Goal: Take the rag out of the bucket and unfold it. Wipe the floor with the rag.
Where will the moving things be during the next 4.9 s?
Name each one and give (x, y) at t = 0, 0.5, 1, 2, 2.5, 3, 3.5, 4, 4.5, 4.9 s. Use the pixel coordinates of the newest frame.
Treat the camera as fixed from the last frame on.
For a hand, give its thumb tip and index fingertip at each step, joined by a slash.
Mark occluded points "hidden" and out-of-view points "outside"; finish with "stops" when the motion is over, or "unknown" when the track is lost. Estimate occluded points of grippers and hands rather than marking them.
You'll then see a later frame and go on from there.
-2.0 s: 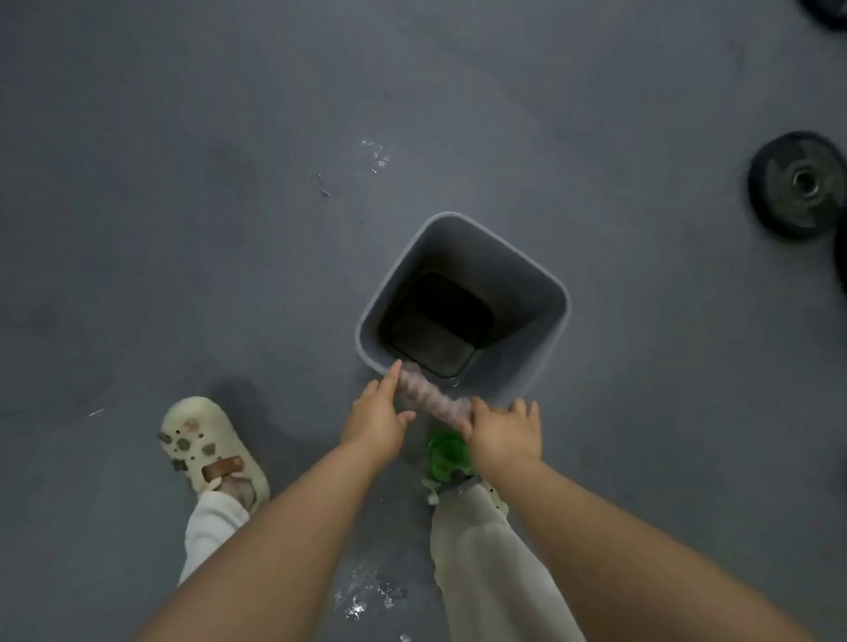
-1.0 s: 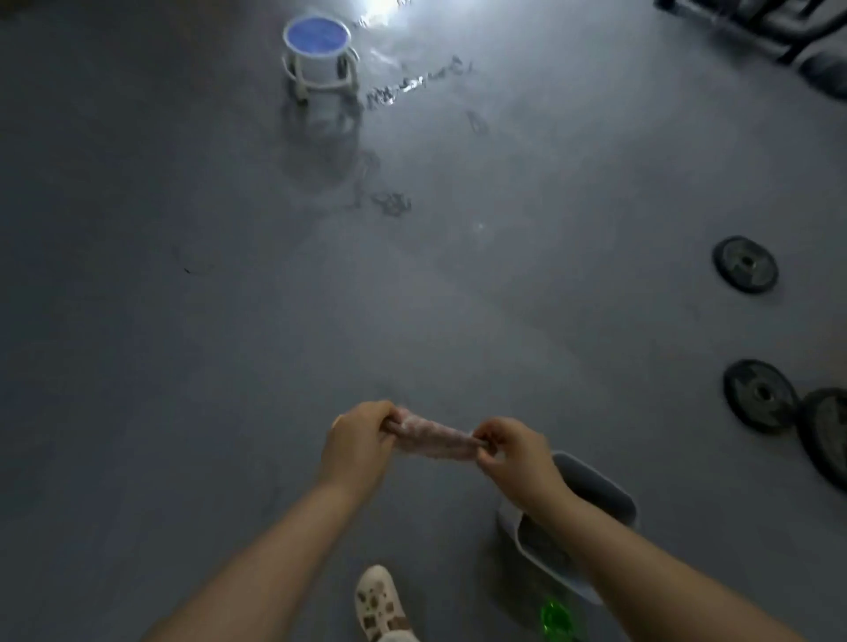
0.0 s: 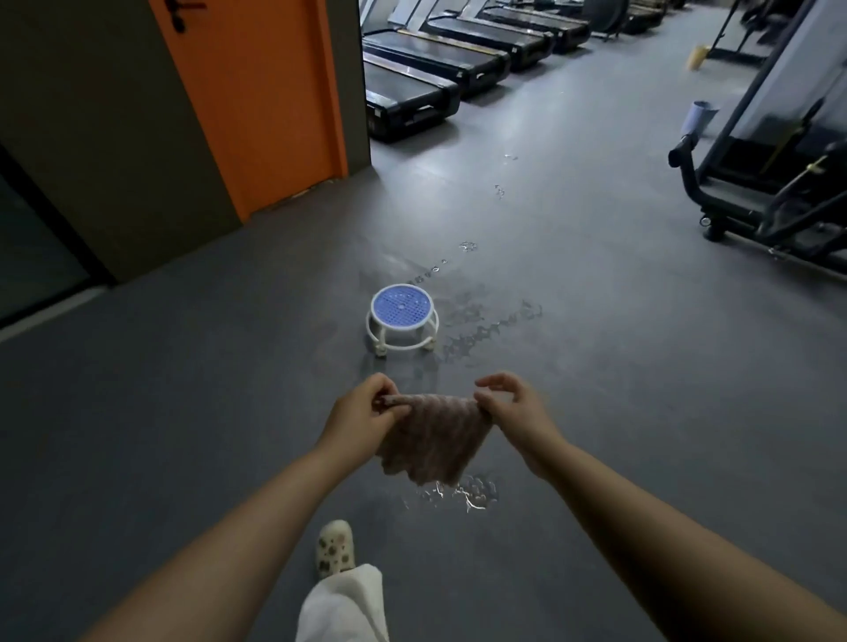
pinkish-brown rag: (433, 436) (390, 232) (428, 167) (451, 212) (453, 238) (446, 237) (443, 255) (459, 248) (471, 251) (462, 240)
left hand: (405, 408)/(394, 407) (375, 216)/(379, 202) (409, 163)/(417, 164) (440, 207)/(445, 209) (443, 237)/(446, 236) (439, 226)/(442, 228) (434, 246)/(439, 248) (444, 250)/(448, 240) (443, 259)/(446, 244) (443, 260)/(446, 245)
right hand: (471, 394)/(471, 389) (426, 228)/(422, 227) (447, 162)/(445, 165) (461, 213)/(458, 213) (463, 243)/(459, 238) (456, 238)/(455, 236) (453, 254)/(454, 252) (466, 247)/(470, 245) (465, 250)/(474, 247) (451, 239)/(460, 234)

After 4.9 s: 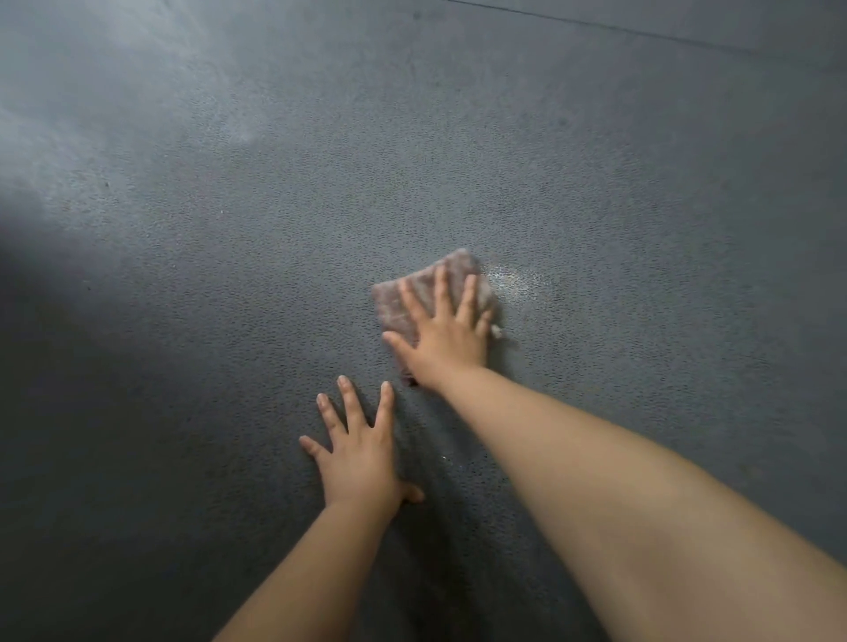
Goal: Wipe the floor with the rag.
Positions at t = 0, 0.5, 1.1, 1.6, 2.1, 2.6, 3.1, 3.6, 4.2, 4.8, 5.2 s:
pinkish-brown rag: (434, 307) (539, 313) (497, 312) (547, 305) (302, 326) (319, 320) (256, 259) (93, 311) (73, 290) (328, 271) (311, 250)
left hand: (423, 485)/(382, 375) (425, 485)/(381, 373) (424, 482)/(379, 370) (420, 481)/(376, 370) (247, 447)/(221, 417) (385, 326)/(351, 284) (308, 271)/(294, 235) (156, 278)/(119, 262) (135, 268)/(82, 252) (379, 285)/(359, 247) (353, 264)/(328, 229)
right hand: (384, 327)/(404, 273) (505, 315)/(525, 277) (452, 318)/(472, 279) (514, 311)/(531, 275) (258, 362)/(269, 306) (398, 321)/(410, 302) (372, 326)/(401, 281) (365, 328)/(399, 281) (364, 326)/(397, 276) (425, 324)/(442, 288) (492, 326)/(505, 298)

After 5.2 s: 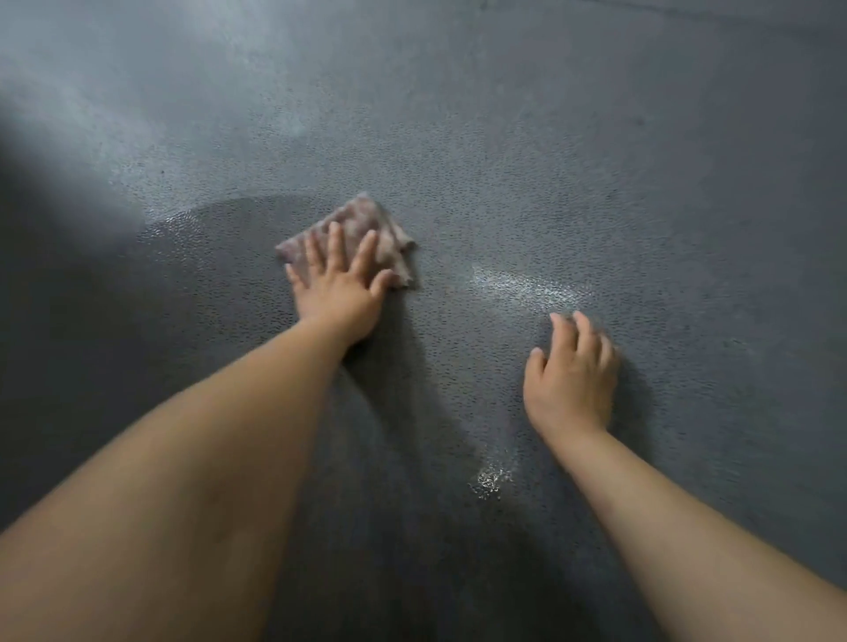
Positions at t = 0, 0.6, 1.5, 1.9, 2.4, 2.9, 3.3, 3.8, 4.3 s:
pinkish-brown rag: (349, 249) (568, 297) outside (569, 353) (693, 432) (370, 486) (562, 398) (315, 463) (317, 390)
left hand: (391, 267)/(369, 228) (603, 311)/(597, 277) (578, 423)/(562, 308) (464, 379)/(456, 334) (376, 458)/(357, 400) (304, 520)/(279, 464) (313, 528)/(292, 468) (272, 474)/(256, 431) (371, 408)/(352, 350)
right hand: (538, 348)/(555, 317) (613, 338)/(624, 309) outside (514, 369)/(526, 325) (642, 427)/(669, 387) (328, 562)/(310, 500) (509, 411)/(539, 365) (321, 481)/(312, 446) (369, 428)/(389, 375)

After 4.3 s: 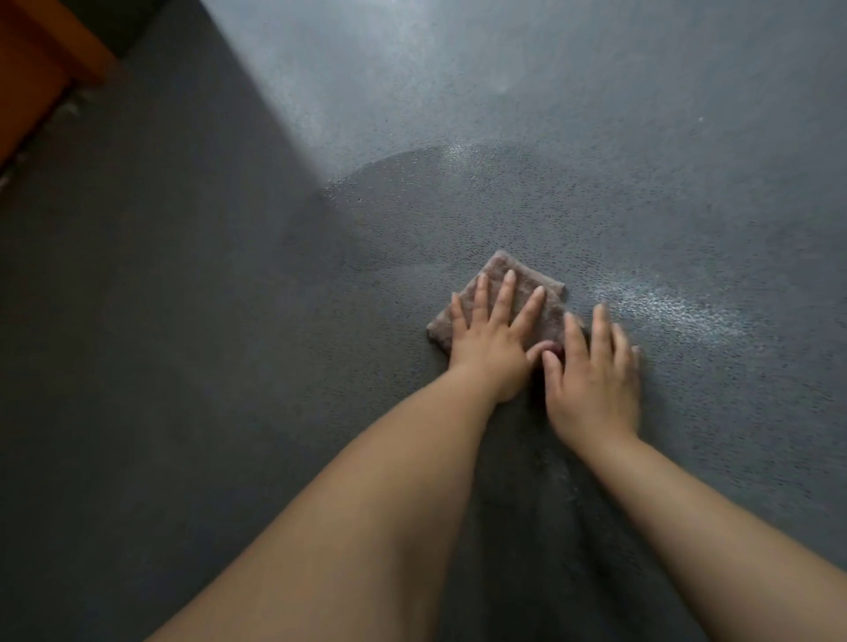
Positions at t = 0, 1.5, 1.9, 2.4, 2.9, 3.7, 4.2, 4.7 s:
pinkish-brown rag: (498, 312) (365, 365) (707, 466) (789, 504) outside outside outside outside
left hand: (547, 337)/(535, 282) (403, 350)/(367, 326) (743, 512)/(755, 444) (704, 507)/(715, 431) (802, 634)/(813, 545) outside outside outside
right hand: (548, 350)/(571, 309) (610, 372)/(618, 330) (811, 446)/(825, 405) (722, 496)/(742, 435) outside outside outside outside

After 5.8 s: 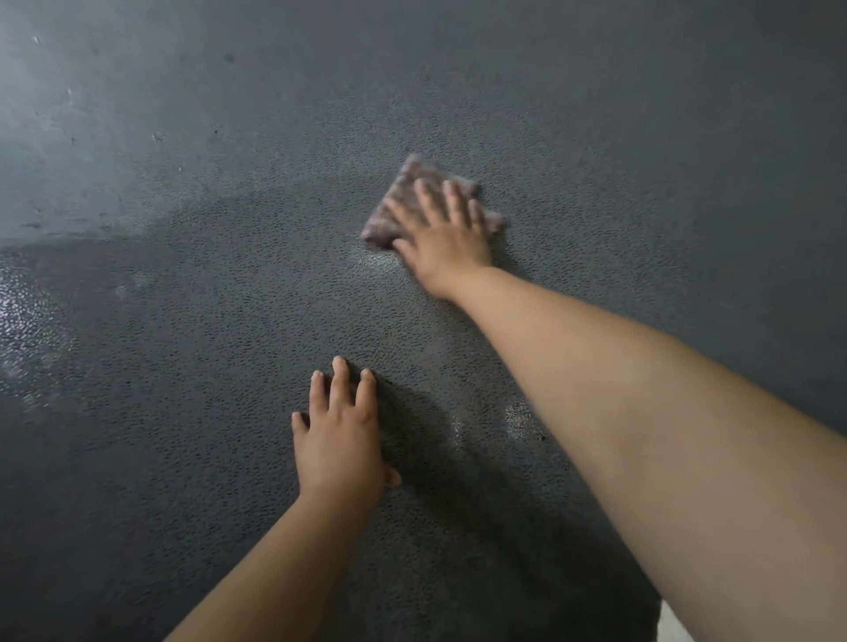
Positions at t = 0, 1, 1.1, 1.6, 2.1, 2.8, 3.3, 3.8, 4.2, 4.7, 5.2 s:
pinkish-brown rag: (429, 214) (451, 271) (540, 251) (554, 295) (584, 340) (533, 474) (724, 486) (685, 445) (762, 503) (766, 447) (725, 289)
left hand: (395, 466)/(360, 357) (396, 467)/(362, 356) (397, 468)/(363, 356) (398, 468)/(365, 356) (410, 473)/(397, 400) (447, 543)/(444, 462) (500, 557)/(485, 492) (562, 545)/(546, 461) (565, 506)/(549, 411) (550, 492)/(524, 368) (549, 487)/(524, 369)
right hand: (393, 234)/(392, 189) (420, 300)/(416, 257) (499, 268)/(508, 227) (504, 304)/(518, 261) (547, 367)/(556, 317) (489, 518)/(487, 455) (672, 472)/(710, 442) (634, 457)/(656, 408) (702, 477)/(749, 458) (712, 410)/(765, 402) (674, 275)/(709, 252)

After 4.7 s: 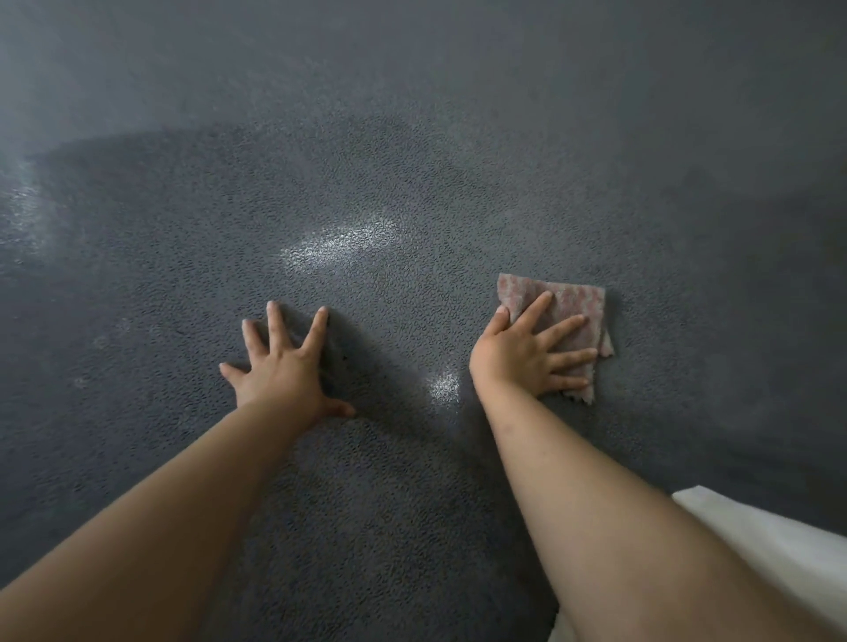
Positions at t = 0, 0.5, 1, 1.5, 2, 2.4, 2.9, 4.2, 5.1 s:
pinkish-brown rag: (553, 334) (509, 202) (342, 168) (418, 242) (558, 398) (442, 460) (565, 427) (382, 524) (303, 540)
left hand: (358, 409)/(320, 299) (358, 405)/(323, 300) (353, 405)/(323, 302) (339, 422)/(315, 329) (308, 515)/(281, 414) (297, 548)/(268, 434) (296, 548)/(266, 435) (273, 561)/(258, 450) (200, 591)/(166, 479)
right hand: (506, 310)/(551, 295) (463, 195)/(494, 171) (301, 191)/(305, 149) (390, 274)/(394, 230) (511, 397)/(545, 370) (383, 481)/(410, 441) (520, 415)/(561, 393) (313, 557)/(349, 510) (263, 610)/(276, 542)

